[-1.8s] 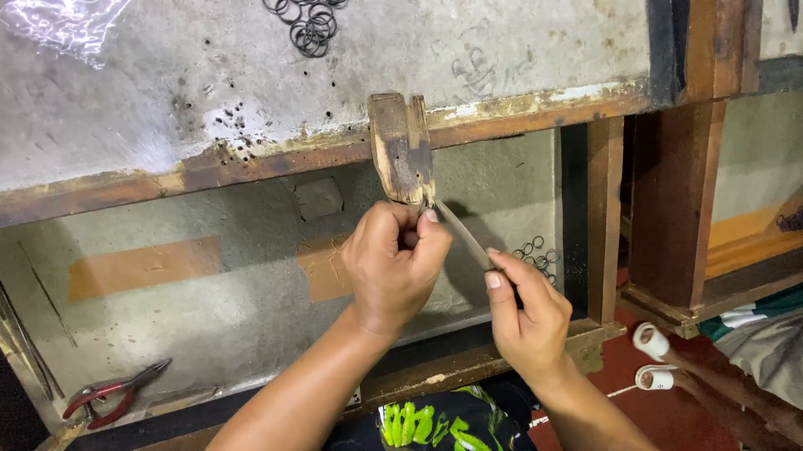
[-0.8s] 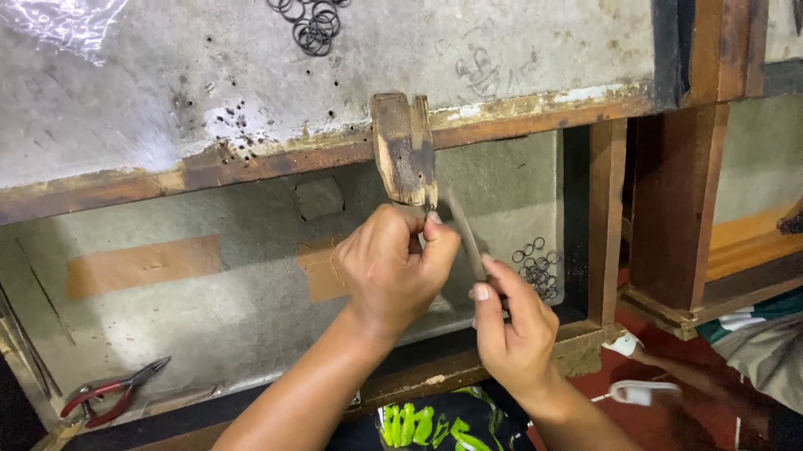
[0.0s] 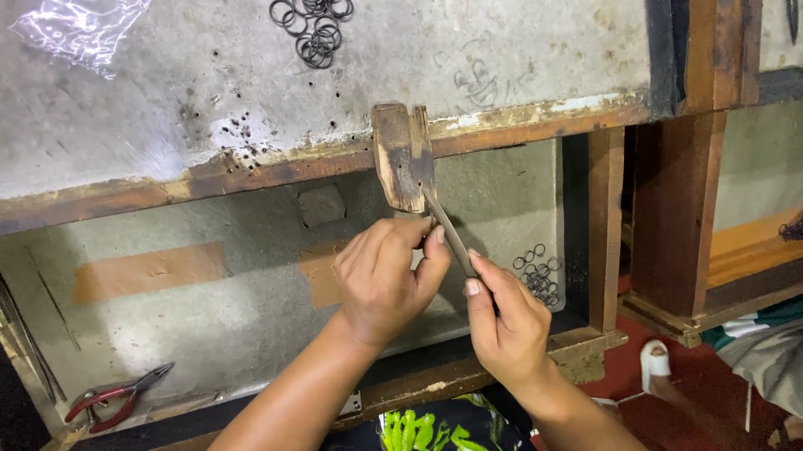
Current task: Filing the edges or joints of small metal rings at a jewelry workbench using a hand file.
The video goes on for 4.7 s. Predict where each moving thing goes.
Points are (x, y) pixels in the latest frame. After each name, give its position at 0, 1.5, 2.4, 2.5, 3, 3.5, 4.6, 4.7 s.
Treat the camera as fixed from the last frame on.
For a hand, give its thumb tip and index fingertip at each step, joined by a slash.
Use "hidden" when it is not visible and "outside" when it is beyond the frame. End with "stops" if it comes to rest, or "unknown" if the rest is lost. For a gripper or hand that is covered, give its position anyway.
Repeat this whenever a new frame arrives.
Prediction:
metal hand file: (459, 248) (461, 247) (476, 255) (476, 256) (463, 249) (459, 249) (470, 260) (469, 263)
left hand: (434, 227)/(428, 228) (424, 217)/(412, 238) (420, 236)/(410, 254) (422, 233)/(413, 251) (420, 229)/(412, 248) (431, 227)/(419, 239) (437, 234)/(427, 230) (438, 234)/(428, 229)
right hand: (475, 284)/(475, 258) (475, 284)/(477, 256) (488, 291)/(489, 262) (486, 292)/(487, 261) (477, 283)/(476, 254) (471, 282)/(472, 254) (484, 296)/(486, 266) (484, 297)/(483, 269)

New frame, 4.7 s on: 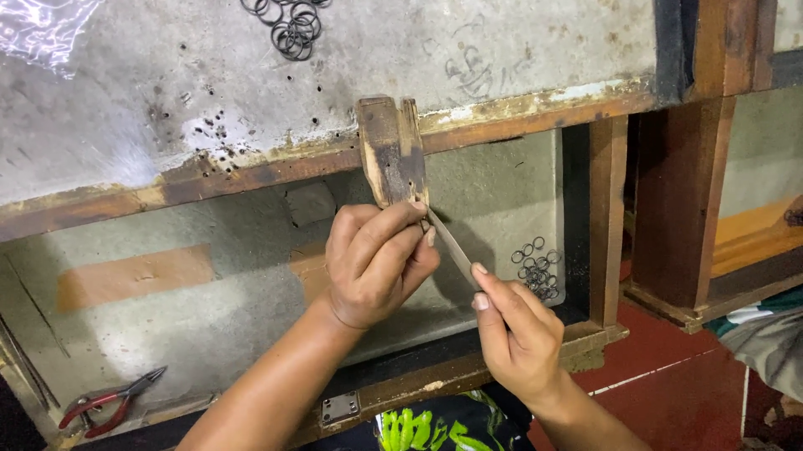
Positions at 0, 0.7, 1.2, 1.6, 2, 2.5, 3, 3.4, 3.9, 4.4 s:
metal hand file: (465, 263) (461, 247) (453, 229) (467, 262) (439, 214) (424, 196) (426, 202) (473, 243) (464, 256) (457, 246)
left hand: (432, 236)/(421, 230) (432, 240)/(416, 235) (424, 224)/(420, 231) (432, 238)/(417, 233) (421, 227)/(420, 231) (423, 227)/(423, 233) (419, 219)/(420, 226) (426, 226)/(419, 232) (434, 239)/(419, 232) (421, 226)/(422, 233)
right hand: (482, 298)/(480, 269) (480, 286)/(479, 257) (478, 269)/(465, 238) (483, 297)/(483, 268) (470, 258)/(455, 225) (457, 240)/(441, 212) (456, 249)/(442, 218) (490, 284)/(490, 253) (480, 290)/(480, 261) (477, 281)/(467, 253)

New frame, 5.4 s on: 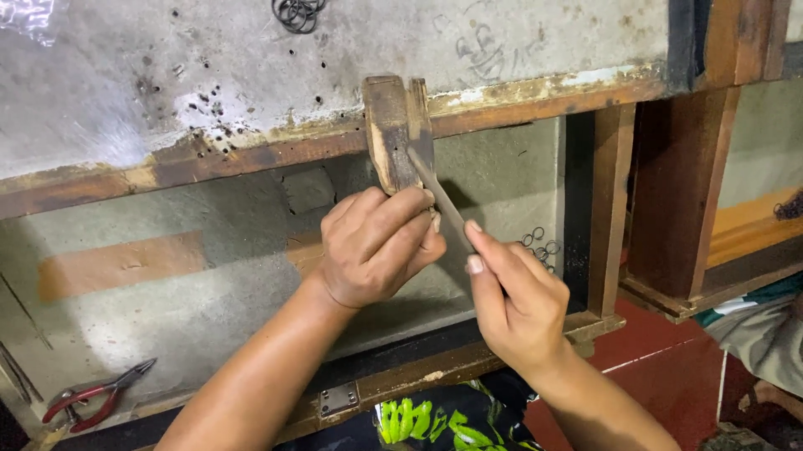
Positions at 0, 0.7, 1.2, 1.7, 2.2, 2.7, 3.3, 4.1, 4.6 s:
metal hand file: (450, 212) (498, 232) (527, 305) (544, 306) (530, 302) (505, 278) (495, 236) (513, 274) (492, 279)
small dark metal ring: (433, 210) (469, 288) (477, 367) (478, 363) (467, 347) (462, 331) (464, 322) (470, 325) (464, 320)
left hand: (428, 214)/(429, 222) (472, 311)/(457, 291) (478, 399)/(468, 373) (473, 380)/(478, 362) (467, 353)/(474, 361) (459, 334)/(466, 345) (459, 337)/(449, 355) (465, 331)/(467, 336) (461, 323)/(460, 330)
right hand: (478, 259)/(465, 229) (488, 289)/(471, 287) (495, 368)/(490, 361) (492, 375)/(503, 362) (478, 367)/(494, 352) (467, 353)/(474, 333) (480, 322)/(471, 315) (484, 334)/(484, 314) (473, 325)/(472, 309)

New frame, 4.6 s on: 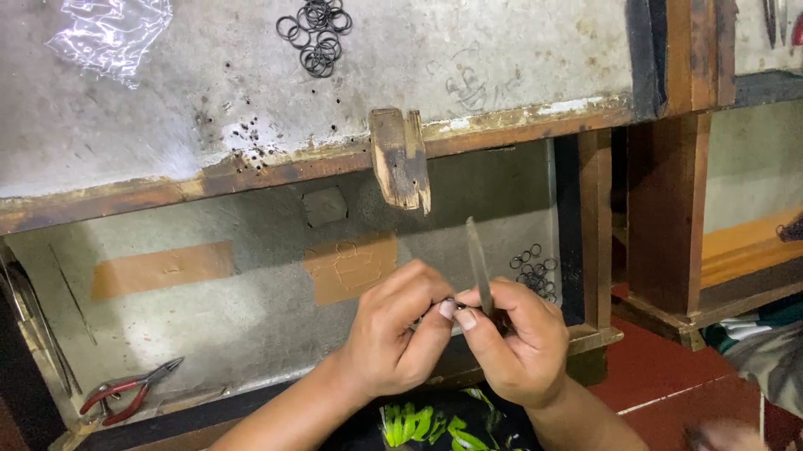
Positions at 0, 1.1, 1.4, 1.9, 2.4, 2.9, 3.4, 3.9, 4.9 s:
metal hand file: (481, 273) (461, 225) (454, 236) (466, 242) (464, 246) (466, 255) (465, 265) (470, 262) (454, 259)
small dark metal ring: (454, 306) (441, 262) (437, 264) (445, 271) (444, 272) (448, 278) stops
left hand: (448, 302)/(450, 313) (432, 263)/(435, 261) (427, 260)/(433, 255) (433, 268)/(441, 266) (442, 275)/(444, 263) (441, 271)/(450, 270) (441, 279)/(443, 273) (441, 282)/(443, 273) (436, 280)/(434, 284)
right hand: (464, 314)/(463, 300) (451, 262)/(444, 258) (446, 268)/(444, 262) (454, 270)/(452, 268) (460, 271)/(453, 269) (456, 278)/(453, 272) (456, 280)/(454, 276) (461, 277)/(455, 274) (453, 279)/(449, 277)

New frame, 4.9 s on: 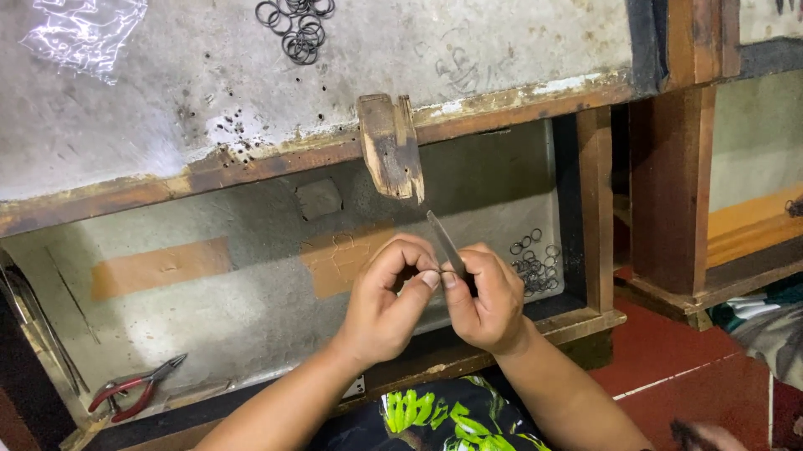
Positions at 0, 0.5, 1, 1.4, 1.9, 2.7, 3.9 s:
metal hand file: (450, 249) (460, 255) (468, 256) (471, 239) (450, 233) (484, 235) (490, 283)
small dark metal ring: (439, 272) (443, 274) (442, 281) (452, 288) (450, 283) (451, 283) (452, 298)
left hand: (432, 272)/(430, 276) (435, 275)/(435, 270) (440, 292)/(443, 276) (442, 300)/(455, 274) (443, 289)/(453, 272) (444, 298)/(443, 284) (442, 297)/(449, 284)
right hand: (450, 270)/(445, 268) (455, 271)/(450, 265) (459, 281)/(456, 275) (463, 279)/(461, 288) (454, 279)/(454, 292) (462, 280)/(458, 280) (460, 306)/(463, 296)

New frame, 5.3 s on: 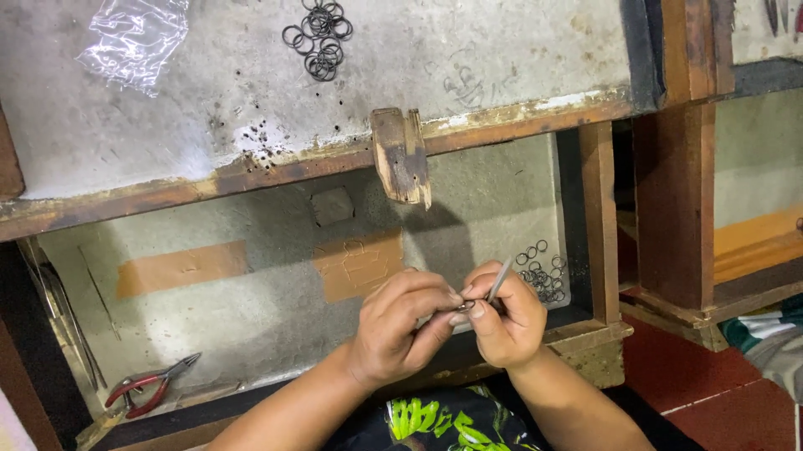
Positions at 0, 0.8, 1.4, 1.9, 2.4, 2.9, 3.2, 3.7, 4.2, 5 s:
metal hand file: (497, 283) (496, 283) (501, 296) (503, 298) (483, 289) (468, 229) (454, 218) (450, 222) (461, 235) (491, 254)
small dark metal ring: (464, 306) (456, 307) (458, 301) (460, 304) (452, 294) (429, 223) (431, 214) (431, 212) (424, 210) (470, 286)
left hand: (457, 316)/(451, 298) (457, 319)/(451, 296) (452, 304)/(453, 289) (457, 305)/(458, 290) (445, 292)/(450, 281) (426, 225)/(431, 236) (429, 214)/(439, 232) (430, 214)/(438, 236) (424, 211)/(435, 238) (469, 299)/(459, 286)
right hand: (475, 303)/(470, 296) (476, 300)/(470, 295) (473, 310)/(471, 302) (472, 313)/(474, 302) (458, 302)/(463, 295) (484, 264)/(482, 230) (475, 248)/(467, 223) (468, 245)/(461, 226) (483, 262)/(473, 245) (484, 282)/(475, 273)

